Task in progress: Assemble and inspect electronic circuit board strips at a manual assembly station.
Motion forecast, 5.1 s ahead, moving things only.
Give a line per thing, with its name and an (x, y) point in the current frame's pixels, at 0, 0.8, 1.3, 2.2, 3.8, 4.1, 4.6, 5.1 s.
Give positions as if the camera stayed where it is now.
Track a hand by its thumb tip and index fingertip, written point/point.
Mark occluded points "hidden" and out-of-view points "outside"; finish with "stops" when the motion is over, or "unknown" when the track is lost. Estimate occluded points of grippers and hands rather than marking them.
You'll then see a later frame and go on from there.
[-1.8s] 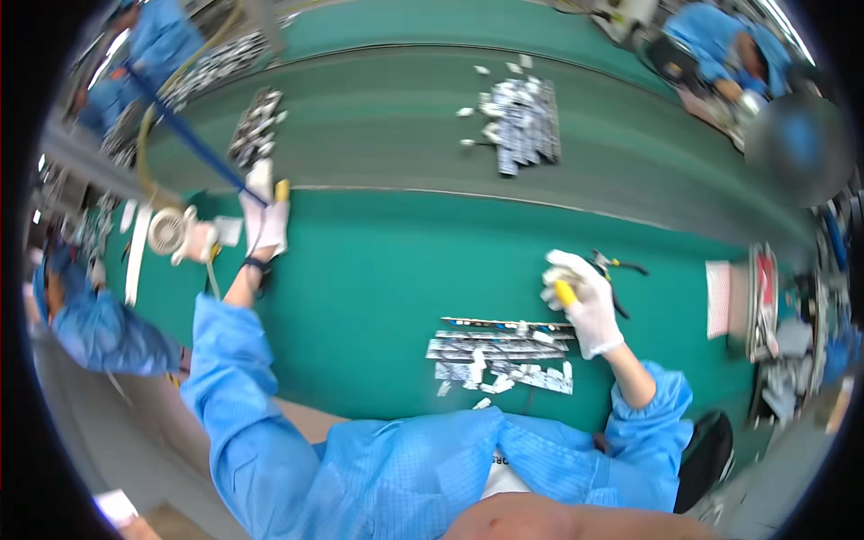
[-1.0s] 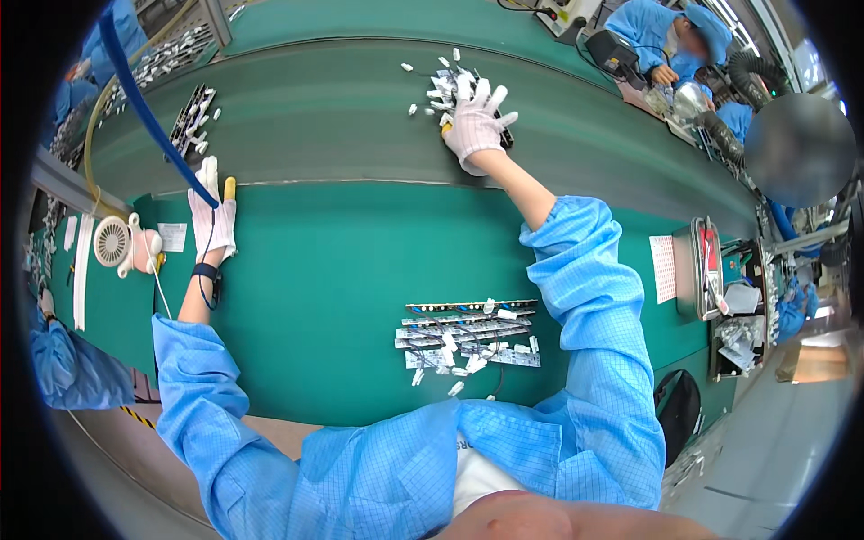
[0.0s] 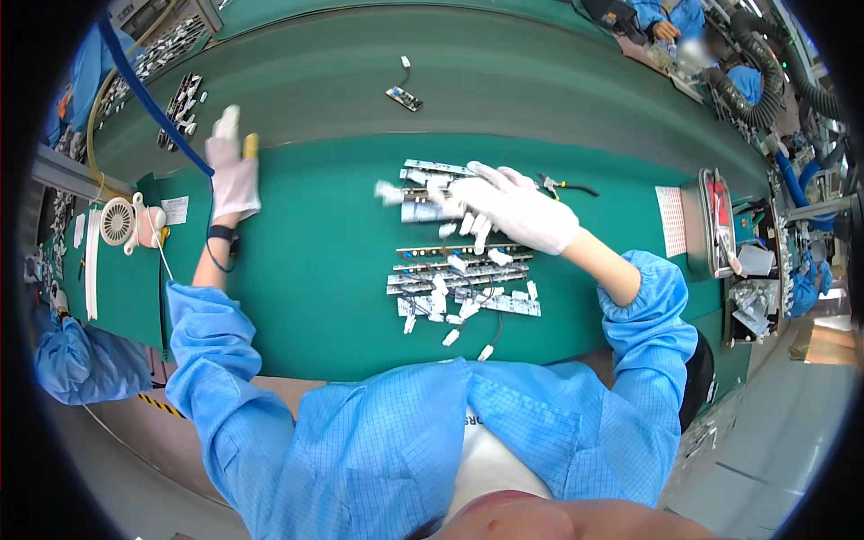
short wired circuit board: (404, 99) (384, 103) (367, 98) (476, 214) (481, 208) (477, 206) (476, 212) (480, 205)
left hand: (250, 140)/(236, 107) (361, 102)/(377, 85) (362, 98)/(370, 74) (440, 249)/(431, 203) (437, 246)/(427, 196) (433, 246)/(420, 191) (430, 244)/(413, 189) (432, 209)/(429, 213)
right hand: (490, 213)/(455, 186) (515, 202)/(501, 168) (509, 234)/(492, 205) (502, 234)/(480, 190) (506, 235)/(481, 187) (509, 234)/(486, 185) (505, 238)/(487, 185) (523, 204)/(486, 194)

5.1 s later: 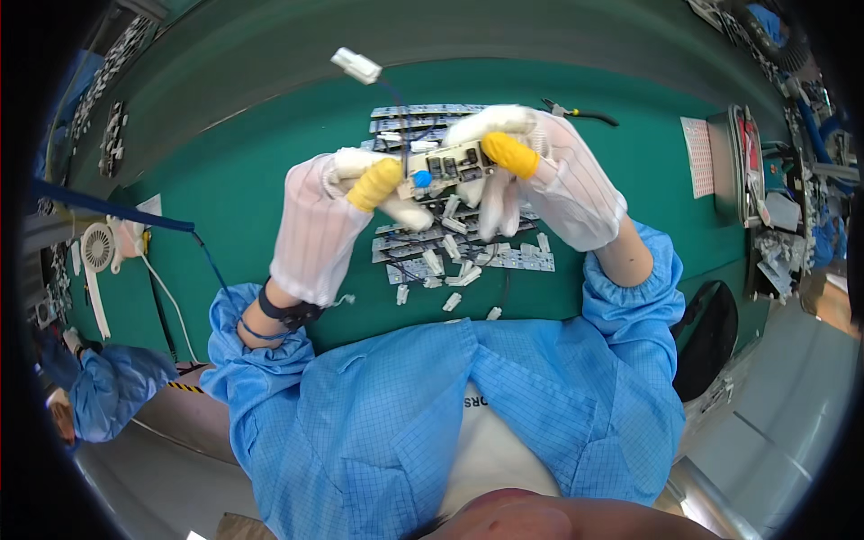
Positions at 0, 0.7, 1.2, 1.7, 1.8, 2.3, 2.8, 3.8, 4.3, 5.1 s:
short wired circuit board: (448, 167) (119, 141) stops
long LED circuit board strip: hidden (439, 117) (456, 108) (436, 140) (419, 166) (447, 160) (449, 170) (440, 177) (443, 166) (434, 158)
left hand: (393, 170)/(395, 172) (210, 152)/(186, 121) (318, 140)/(340, 117) (273, 151)/(392, 132) (320, 166)/(380, 135) (338, 230)/(330, 148) (346, 218)/(322, 173) (309, 191)/(296, 151) (293, 167)/(304, 133) (328, 181)/(306, 133)
right hand: (513, 156)/(465, 139) (529, 145)/(518, 101) (524, 79)/(514, 73) (531, 131)/(519, 109) (512, 161)/(519, 103) (587, 122)/(564, 98) (623, 179)/(574, 107) (590, 173)/(569, 130) (598, 196)/(560, 140) (596, 183)/(553, 128)

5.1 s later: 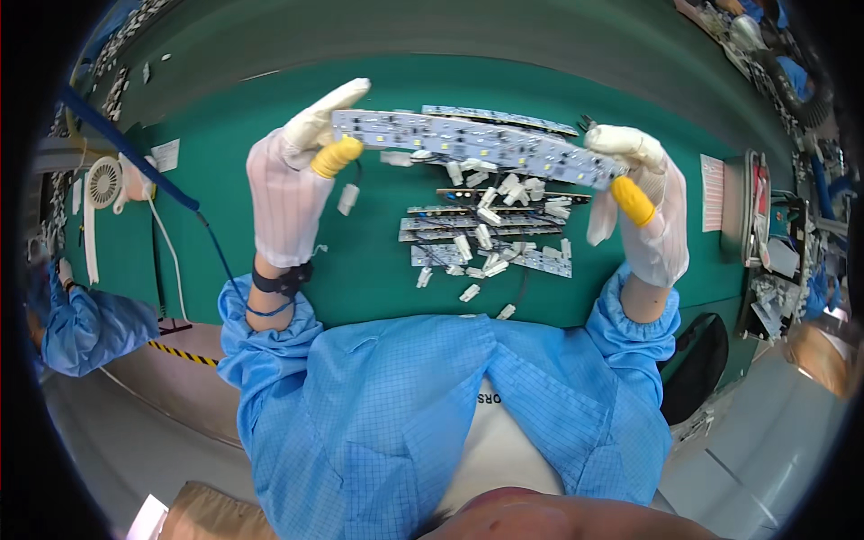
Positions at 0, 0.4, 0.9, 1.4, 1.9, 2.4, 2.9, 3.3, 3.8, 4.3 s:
long LED circuit board strip: (481, 140) (477, 146) (478, 152) (483, 144) (472, 142) (384, 125) (286, 121) stops
long LED circuit board strip: (499, 116) (499, 116) (499, 116) (499, 116) (499, 116) (499, 116) (488, 89) (473, 146) (492, 155) (478, 157)
left hand: (372, 142)/(355, 92) (376, 173)/(365, 112) (356, 118)/(352, 84) (366, 168)/(363, 135) (315, 122)/(355, 121) (277, 109)/(294, 99) (308, 121)/(338, 81) (399, 169)/(401, 116) (393, 189)/(379, 133) (355, 155)/(351, 113)
right hand: (636, 187)/(595, 134) (626, 153)/(597, 122) (634, 211)/(581, 142) (628, 152)/(585, 137) (620, 146)/(571, 153) (568, 137)/(560, 105) (603, 136)/(599, 121) (611, 148)/(590, 93) (634, 151)/(601, 122) (627, 164)/(598, 136)

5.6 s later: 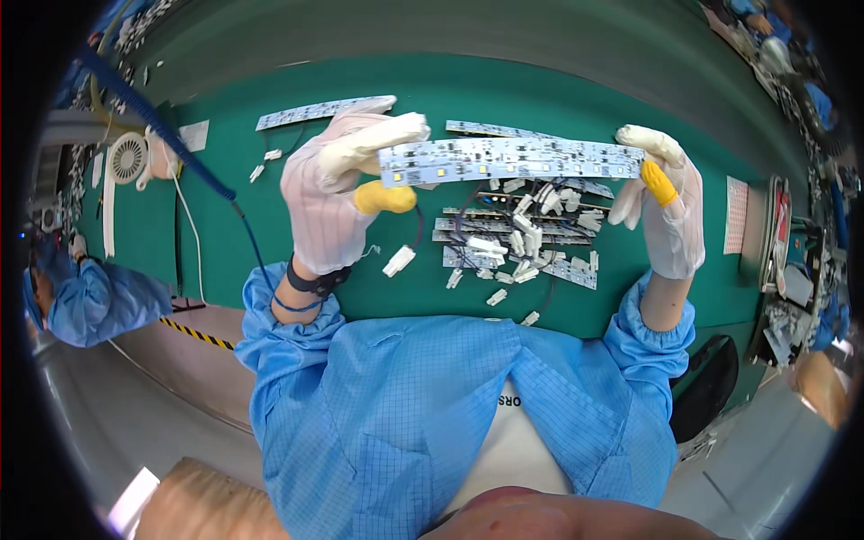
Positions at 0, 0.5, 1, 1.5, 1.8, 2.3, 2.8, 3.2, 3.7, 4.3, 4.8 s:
long LED circuit board strip: (513, 159) (511, 141) (515, 142) (511, 139) (521, 141) (514, 144) (394, 88) (336, 93) stops
long LED circuit board strip: (513, 131) (513, 131) (513, 131) (513, 131) (513, 131) (513, 131) (513, 131) (520, 134) (536, 146) (537, 165) (533, 155)
left hand: (416, 172)/(399, 115) (407, 143)/(398, 91) (409, 128)/(395, 82) (394, 144)/(388, 89) (405, 131)/(412, 119) (372, 119)/(392, 115) (298, 86)/(310, 64) (310, 82)/(306, 53) (440, 161)/(453, 110) (457, 205)/(447, 124) (456, 176)/(433, 100)
right hand: (658, 171)/(627, 131) (658, 173)/(628, 134) (659, 199)/(627, 144) (651, 166)/(615, 131) (656, 168)/(619, 140) (653, 164)/(610, 163) (609, 165)/(599, 118) (588, 162)/(578, 127) (642, 189)/(646, 153) (641, 164)/(628, 131) (639, 169)/(628, 141)

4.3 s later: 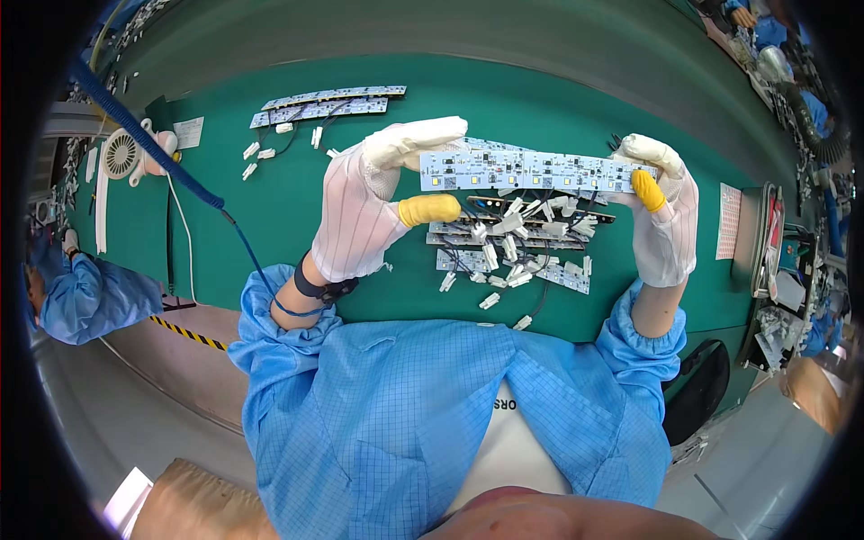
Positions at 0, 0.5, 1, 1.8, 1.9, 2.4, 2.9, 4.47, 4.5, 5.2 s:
long LED circuit board strip: (537, 170) (534, 160) (539, 161) (528, 163) (528, 165) (536, 161) (528, 162) (524, 168) (526, 166) (516, 149)
left hand: (458, 208)/(449, 127) (458, 179)/(436, 102) (450, 202)/(438, 138) (396, 154)/(390, 106) (393, 151)/(381, 103) (391, 130)/(394, 100) (410, 178)/(398, 112) (396, 114)/(393, 85) (395, 113)/(391, 85) (394, 148)/(408, 119)
right hand: (639, 170)/(627, 138) (637, 176)/(627, 148) (678, 172)/(642, 124) (663, 197)/(631, 153) (659, 198)/(635, 153) (682, 224)/(622, 168) (675, 201)/(630, 142) (654, 238)/(604, 168) (654, 235)/(607, 164) (651, 168)/(606, 138)

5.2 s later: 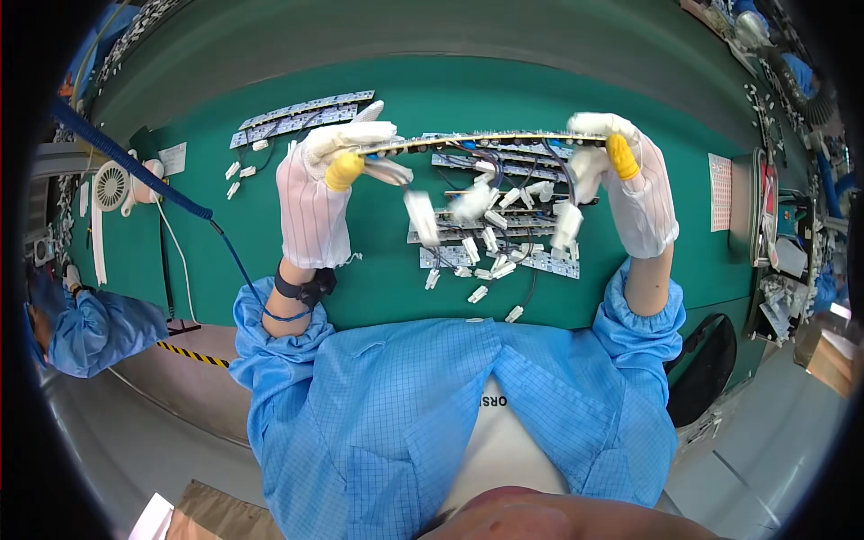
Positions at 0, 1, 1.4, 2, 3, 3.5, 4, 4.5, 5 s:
long LED circuit board strip: (483, 139) (498, 149) (484, 166) (485, 148) (296, 102) (325, 97) stops
long LED circuit board strip: hidden hidden (524, 146) (524, 146) (524, 146) (519, 138) (500, 145) (495, 140) (505, 148)
left hand: (362, 153)/(378, 122) (367, 155)/(375, 132) (351, 149)/(351, 124) (336, 139)/(369, 122) (242, 88)/(244, 75) (415, 137)/(403, 87) (386, 150)/(401, 97) (310, 144)/(379, 90) (409, 184)/(395, 129)
right hand: (626, 144)/(581, 120) (627, 162)/(589, 140) (608, 205)/(575, 179) (630, 163)/(581, 157) (563, 153)/(547, 118) (560, 159)/(552, 133) (587, 132)/(573, 119) (603, 130)/(583, 119) (625, 141)/(590, 117)

